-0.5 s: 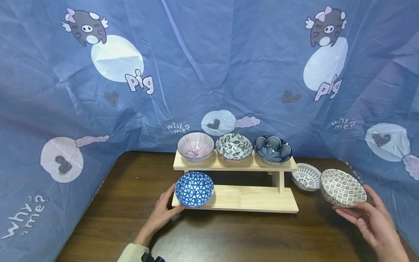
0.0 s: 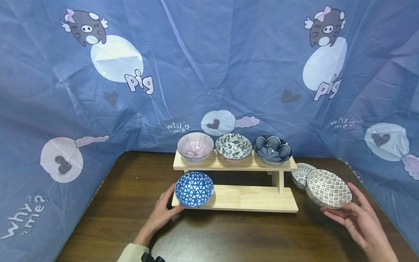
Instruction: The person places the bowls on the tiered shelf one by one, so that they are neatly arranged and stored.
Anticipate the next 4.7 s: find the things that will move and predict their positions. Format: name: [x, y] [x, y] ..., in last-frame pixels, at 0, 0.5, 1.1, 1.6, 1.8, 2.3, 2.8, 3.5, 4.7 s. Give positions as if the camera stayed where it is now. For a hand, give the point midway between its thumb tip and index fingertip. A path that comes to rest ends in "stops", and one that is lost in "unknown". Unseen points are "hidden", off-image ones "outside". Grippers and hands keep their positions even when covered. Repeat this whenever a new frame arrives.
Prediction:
gray checker-patterned bowl: [329, 190] [314, 192] [295, 193] [276, 193] [268, 193] [253, 192] [240, 192] [236, 192] [236, 192]
right hand: [337, 188] [322, 190] [304, 189] [284, 189] [277, 188] [261, 187] [250, 187] [246, 187] [256, 184]

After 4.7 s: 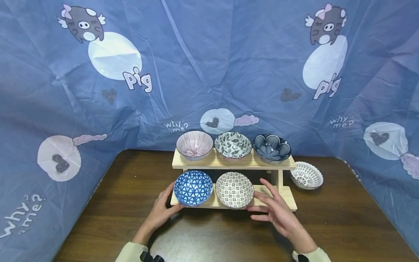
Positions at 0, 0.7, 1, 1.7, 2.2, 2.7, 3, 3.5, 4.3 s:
right hand: [256, 183] [287, 180] [305, 177] [324, 181] [320, 181] [317, 181] [314, 179] [310, 176] [311, 176]

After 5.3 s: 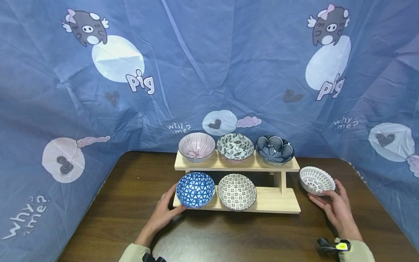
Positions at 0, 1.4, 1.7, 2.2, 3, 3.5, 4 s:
white scalloped bowl with radial pattern: [318, 181] [325, 183] [325, 183] [316, 185] [297, 190] [287, 192] [282, 193]
right hand: [322, 181] [332, 183] [331, 183] [323, 183] [304, 186] [294, 189] [289, 189]

